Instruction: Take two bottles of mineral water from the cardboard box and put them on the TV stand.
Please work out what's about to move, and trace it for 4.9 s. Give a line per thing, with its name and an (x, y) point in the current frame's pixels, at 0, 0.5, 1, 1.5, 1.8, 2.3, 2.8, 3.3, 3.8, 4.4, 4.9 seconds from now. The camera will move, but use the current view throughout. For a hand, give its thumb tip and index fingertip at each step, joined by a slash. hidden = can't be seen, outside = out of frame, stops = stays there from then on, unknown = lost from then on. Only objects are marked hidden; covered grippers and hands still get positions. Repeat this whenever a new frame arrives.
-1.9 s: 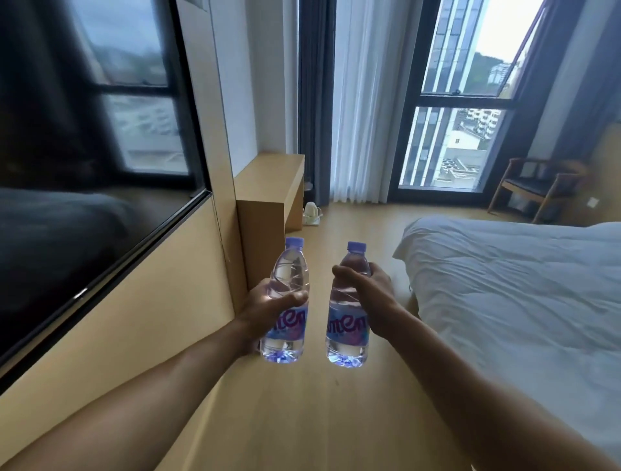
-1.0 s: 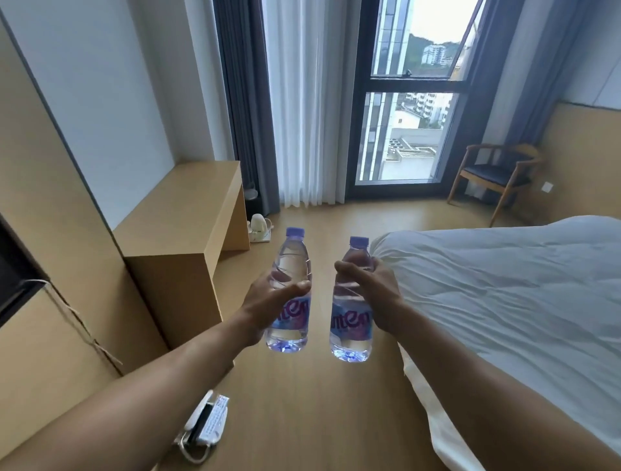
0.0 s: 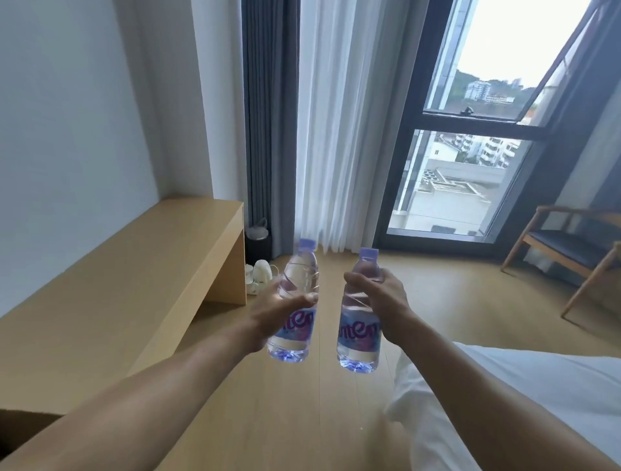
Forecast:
water bottle with purple cap: (296, 303) (291, 228) (268, 193) (242, 180) (223, 175) (189, 174) (161, 186) (153, 191) (154, 190) (155, 188) (163, 196)
water bottle with purple cap: (362, 313) (332, 232) (296, 195) (266, 172) (246, 160) (209, 159) (178, 167) (172, 173) (170, 172) (171, 171) (179, 156)
left hand: (319, 295)/(307, 290) (305, 220)/(292, 222) (280, 186)/(272, 191) (250, 171)/(245, 177) (233, 165)/(222, 174) (200, 166)/(186, 171) (172, 186)/(161, 182) (166, 191)/(152, 189) (165, 191)/(154, 189) (171, 186)/(156, 192) (169, 176)/(144, 178)
right hand: (345, 277)/(356, 278) (320, 207)/(326, 210) (285, 178)/(289, 182) (256, 162)/(261, 163) (235, 154)/(238, 154) (195, 157)/(197, 158) (167, 172)/(166, 169) (164, 179)/(161, 173) (164, 180)/(161, 178) (166, 178)/(161, 178) (164, 163)/(149, 154)

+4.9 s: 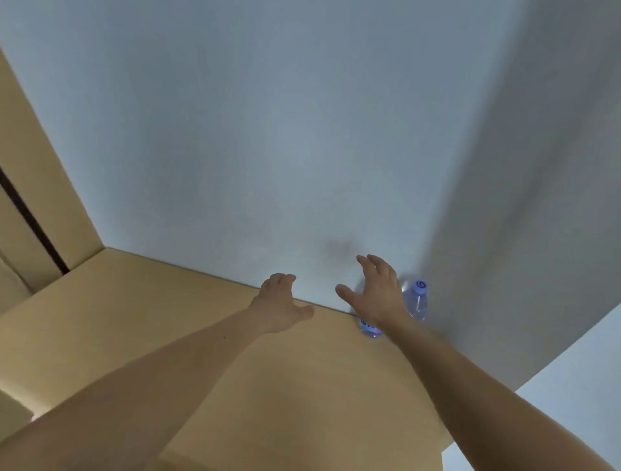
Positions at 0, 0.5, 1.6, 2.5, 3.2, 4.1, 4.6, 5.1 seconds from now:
left hand: (313, 306)/(291, 274) outside outside outside outside outside outside outside
right hand: (338, 284)/(359, 254) (0, 359)/(44, 304) outside outside outside outside outside outside

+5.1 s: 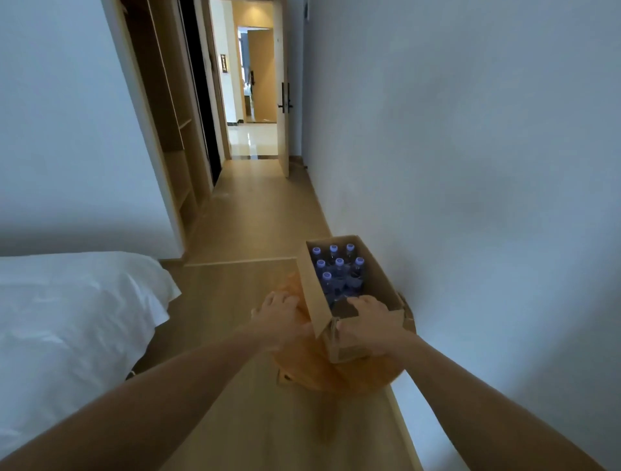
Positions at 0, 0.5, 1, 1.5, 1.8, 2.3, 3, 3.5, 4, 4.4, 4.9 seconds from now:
water bottle with purple cap: (327, 287) (327, 287) (327, 287) (328, 282) (336, 245) (336, 219) (327, 242) (328, 237) (325, 214) (305, 207) (302, 211)
water bottle with purple cap: (356, 274) (356, 274) (356, 274) (356, 274) (356, 274) (356, 274) (352, 273) (353, 267) (350, 224) (335, 221) (332, 225)
left hand: (316, 323)/(295, 293) (318, 266)/(307, 251) (314, 262)/(305, 256) (313, 260)/(302, 254) (319, 238)/(310, 236) (340, 219)/(342, 231) (333, 244)/(333, 241) (337, 235)/(335, 237) (334, 215)/(333, 214) (313, 206)/(312, 208) (311, 210)/(312, 212)
right hand: (335, 318)/(344, 305) (329, 267)/(336, 266) (322, 282)/(327, 274) (323, 288)/(327, 279) (335, 241)/(339, 238) (337, 206)/(334, 206) (354, 275)/(352, 264) (355, 264)/(354, 259) (360, 209)/(358, 203) (341, 190)/(337, 196) (342, 189)/(333, 201)

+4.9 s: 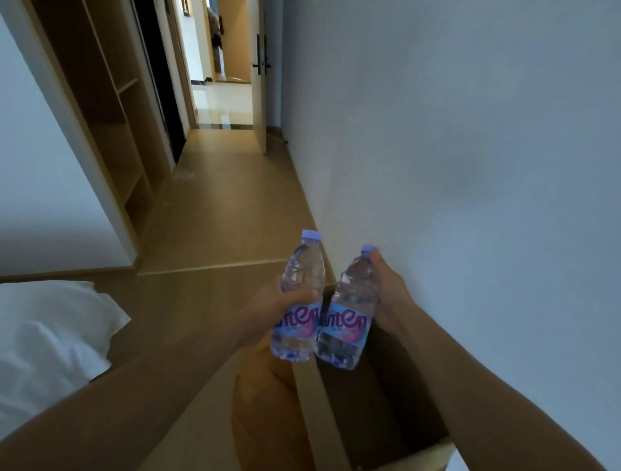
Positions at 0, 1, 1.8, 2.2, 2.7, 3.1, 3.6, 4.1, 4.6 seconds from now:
water bottle with purple cap: (300, 298) (463, 450) hidden hidden hidden hidden hidden hidden hidden
water bottle with purple cap: (350, 310) outside hidden hidden hidden hidden hidden hidden hidden
left hand: (319, 299)/(317, 292) outside/(493, 456) unknown
right hand: (370, 249)/(352, 266) outside unknown

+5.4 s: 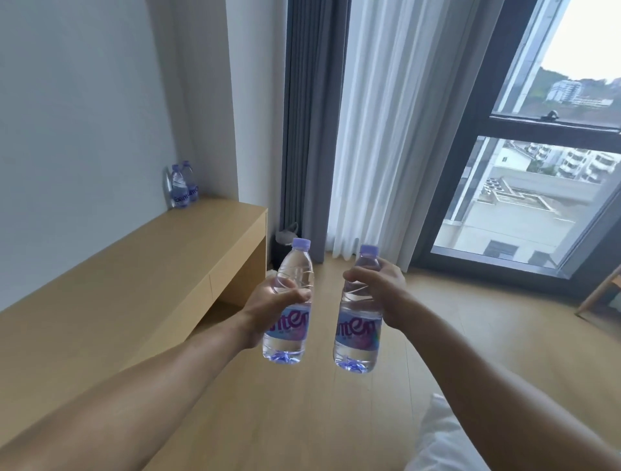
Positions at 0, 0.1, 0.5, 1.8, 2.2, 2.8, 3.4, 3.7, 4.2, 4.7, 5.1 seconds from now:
water bottle with purple cap: (289, 304) (289, 283) (283, 225) (172, 190) (161, 196) (158, 200) (158, 198) (157, 198) (163, 197) (163, 197) hidden
water bottle with purple cap: (360, 311) (353, 292) (321, 230) (187, 195) (168, 201) (170, 197) (167, 196) (167, 196) (168, 194) (168, 194) hidden
left hand: (311, 296)/(299, 288) (307, 274)/(296, 269) (297, 215)/(284, 219) (181, 186)/(169, 186) (168, 199)/(160, 192) (168, 201)/(152, 199) (168, 200)/(151, 200) (168, 200)/(151, 200) (164, 189)/(136, 189) (139, 251)/(95, 266) (134, 385)/(81, 451)
right hand: (344, 278)/(351, 271) (337, 261)/(343, 255) (308, 204)/(312, 204) (175, 178)/(177, 176) (164, 188)/(162, 184) (169, 189)/(172, 180) (169, 188)/(166, 177) (170, 188)/(164, 176) (165, 176)/(151, 166) (150, 241)/(112, 232) (139, 352)/(76, 367)

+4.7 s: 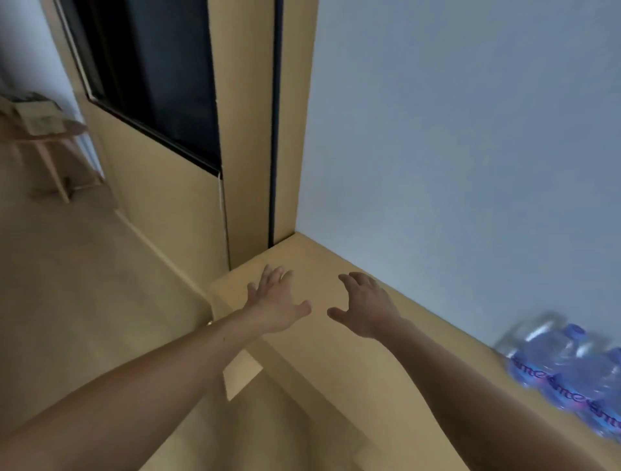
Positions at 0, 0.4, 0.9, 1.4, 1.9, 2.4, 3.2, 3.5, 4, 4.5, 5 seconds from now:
left hand: (310, 297)/(289, 264) (132, 293)/(108, 269) (74, 239)/(45, 228) (37, 209)/(12, 202) (24, 169)/(7, 164) (18, 139)/outside outside outside outside outside outside
right hand: (327, 307)/(341, 270) (159, 296)/(175, 263) (102, 229)/(107, 206) (57, 199)/(61, 185) (45, 170)/(52, 160) (36, 138)/(40, 133) (4, 110)/(9, 105) outside/(3, 90) outside outside/(5, 80) (6, 83)/(12, 82)

